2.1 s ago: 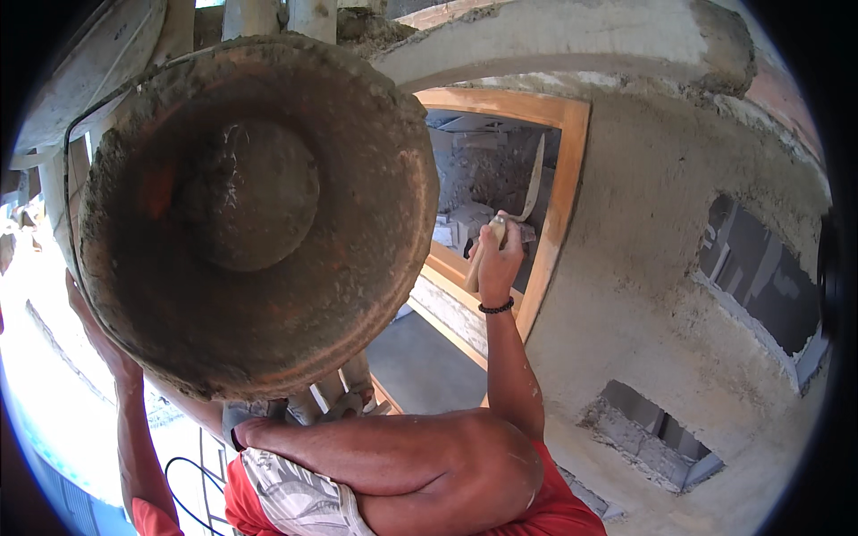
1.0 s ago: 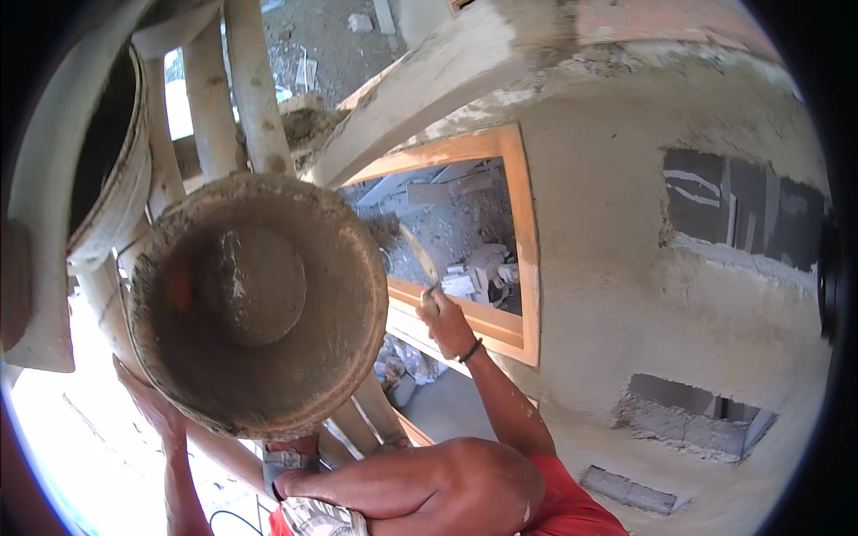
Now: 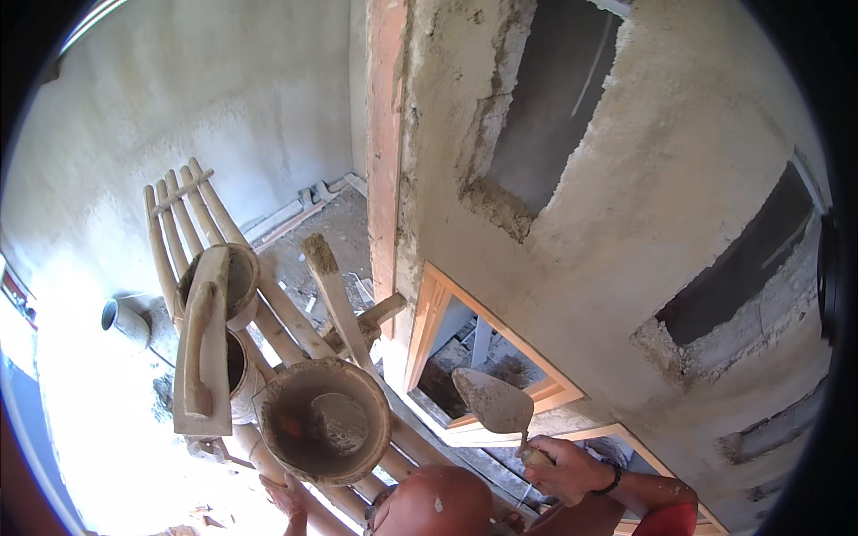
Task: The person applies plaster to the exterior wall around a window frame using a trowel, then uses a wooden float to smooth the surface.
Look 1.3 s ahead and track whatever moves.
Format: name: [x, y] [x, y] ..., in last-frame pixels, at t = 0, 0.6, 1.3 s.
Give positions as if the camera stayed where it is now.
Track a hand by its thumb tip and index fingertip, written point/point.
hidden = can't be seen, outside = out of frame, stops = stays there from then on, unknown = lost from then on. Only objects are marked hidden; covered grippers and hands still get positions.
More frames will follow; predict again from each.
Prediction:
metal trowel with wooden handle: [516, 426] [513, 422] [506, 276]
right hand: [522, 473]/[518, 460] [516, 480]/[519, 450] [523, 291]/[502, 294]

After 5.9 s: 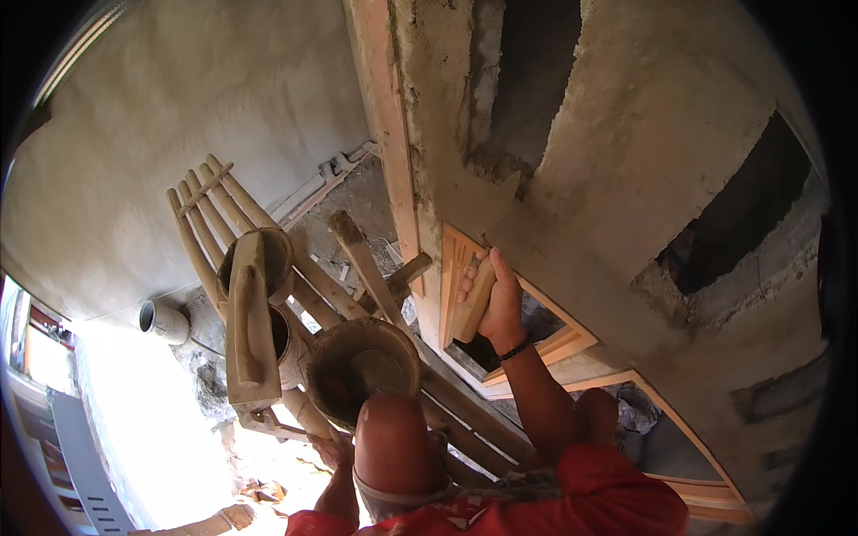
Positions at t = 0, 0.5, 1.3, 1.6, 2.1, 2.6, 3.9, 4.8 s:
metal trowel with wooden handle: [485, 247] [485, 239] [483, 192] [425, 263] [445, 261] [464, 247] [474, 184] [467, 182]
right hand: [498, 248]/[482, 256] [484, 237]/[478, 244] [478, 197]/[473, 203] [431, 270]/[431, 271] [461, 265]/[451, 271] [472, 257]/[456, 255] [481, 177]/[469, 180] [464, 174]/[460, 177]

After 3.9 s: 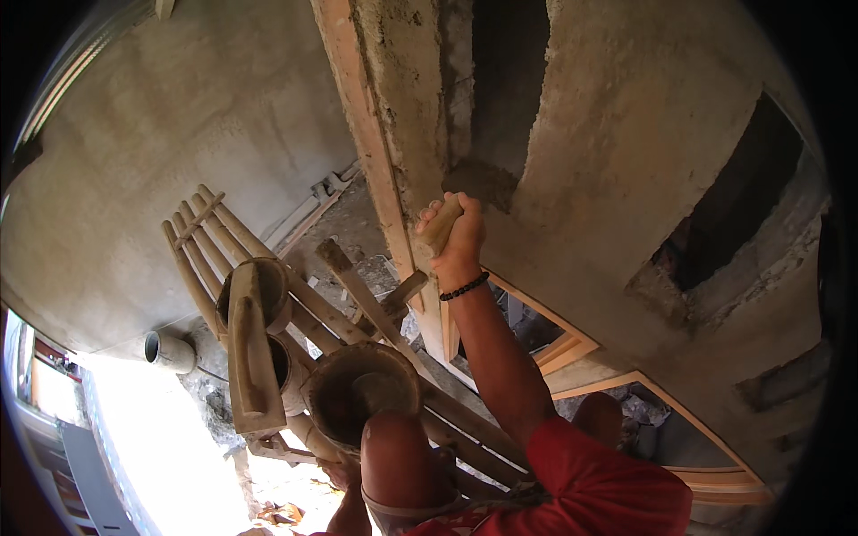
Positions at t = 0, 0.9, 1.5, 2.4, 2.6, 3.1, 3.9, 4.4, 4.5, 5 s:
metal trowel with wooden handle: [456, 201] [452, 197] [426, 322] [437, 325] [414, 377] [398, 351] [504, 378] [514, 371] [523, 366] [485, 365]
right hand: [462, 193]/[451, 197] [446, 191]/[442, 194] [416, 338]/[407, 339] [415, 362]/[412, 349] [413, 403]/[410, 376] [423, 407]/[413, 375] [514, 416]/[513, 394] [519, 406]/[519, 388] [521, 400]/[523, 383] [502, 403]/[500, 379]

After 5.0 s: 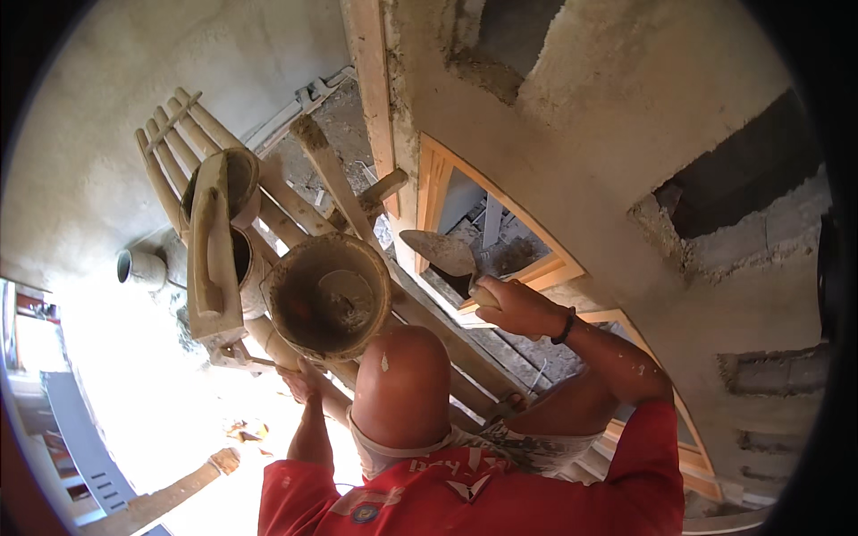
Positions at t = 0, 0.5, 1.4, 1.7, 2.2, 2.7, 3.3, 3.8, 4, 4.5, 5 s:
metal trowel with wooden handle: [464, 273] [431, 286] [350, 307] stops
long wooden plastering float: [212, 248] [212, 248] [207, 237] [165, 232] [239, 88] [515, 206] [580, 232] [576, 223] [589, 248] [609, 263] [593, 253]
left hand: [298, 358]/[273, 367] [305, 354]/[281, 361] [193, 238]/[185, 237] [166, 244]/[165, 244] [230, 108]/[247, 123] [519, 213]/[499, 208] [583, 231]/[572, 231] [576, 226]/[565, 228] [589, 253]/[577, 252] [610, 273]/[595, 269] [595, 266]/[576, 260]
right hand: [480, 314]/[480, 289] [452, 323]/[452, 304] [401, 318]/[392, 301] [436, 309]/[429, 298] [486, 294]/[475, 268] [626, 340]/[625, 310] [611, 386]/[611, 361] [611, 378]/[614, 357] [603, 361]/[604, 341] [598, 353]/[602, 335] [589, 351]/[591, 329]

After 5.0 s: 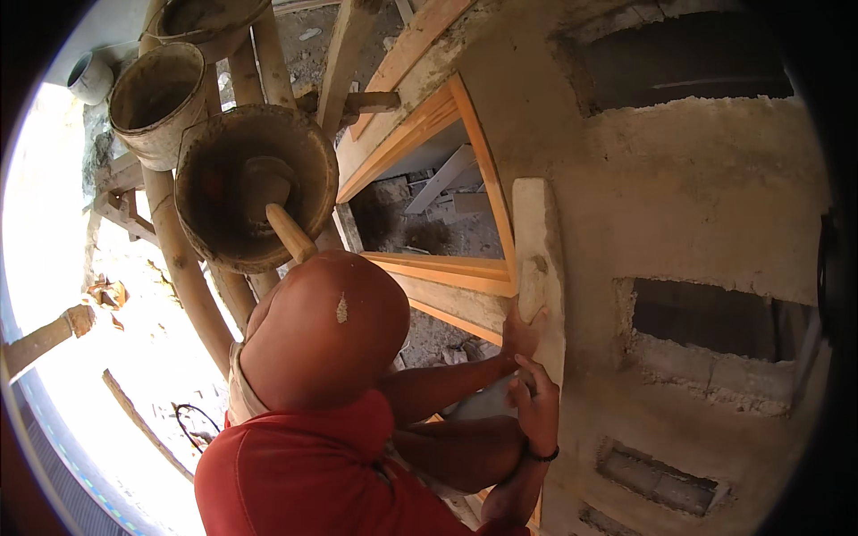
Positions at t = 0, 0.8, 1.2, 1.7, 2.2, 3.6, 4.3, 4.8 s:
long wooden plastering float: [540, 288] [549, 264] [549, 242] [553, 226] [557, 226] [531, 158] [549, 187] [535, 153]
left hand: [542, 303]/[526, 286] [550, 282]/[532, 266] [556, 272]/[537, 255] [559, 255]/[539, 237] [565, 261]/[544, 242] [534, 153]/[513, 147] [556, 196]/[528, 177] [534, 152]/[513, 146]
right hand: [510, 383]/[517, 362] [512, 401]/[518, 379] [512, 403]/[518, 382] [513, 401]/[517, 379] [511, 402]/[514, 380] [509, 395]/[509, 374] [504, 381]/[505, 363] [503, 376]/[505, 358]

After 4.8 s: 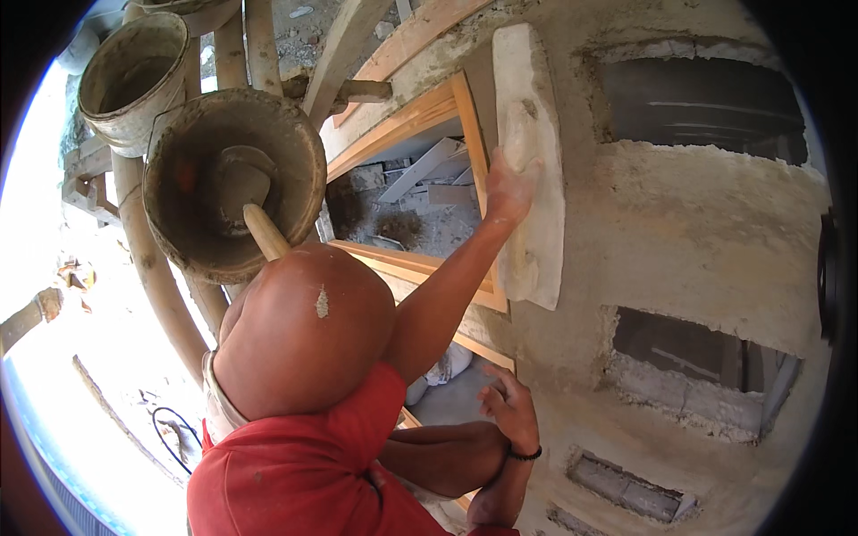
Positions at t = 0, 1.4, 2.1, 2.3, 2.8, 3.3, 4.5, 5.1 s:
long wooden plastering float: [532, 163] [545, 243] [526, 292] [528, 279] [526, 286] [533, 269] [538, 289] [538, 288]
left hand: [532, 163]/[510, 153] [549, 264]/[522, 240] [529, 310]/[511, 293] [534, 296]/[513, 281] [531, 306]/[513, 288] [540, 299]/[519, 277] [543, 314]/[521, 287] [544, 317]/[525, 289]
right hand: [484, 390]/[486, 370] [488, 394]/[487, 375] [489, 395]/[489, 383] [493, 393]/[493, 382] [495, 398]/[495, 382] [492, 394]/[493, 380] [493, 404]/[492, 393] [497, 401]/[497, 387]

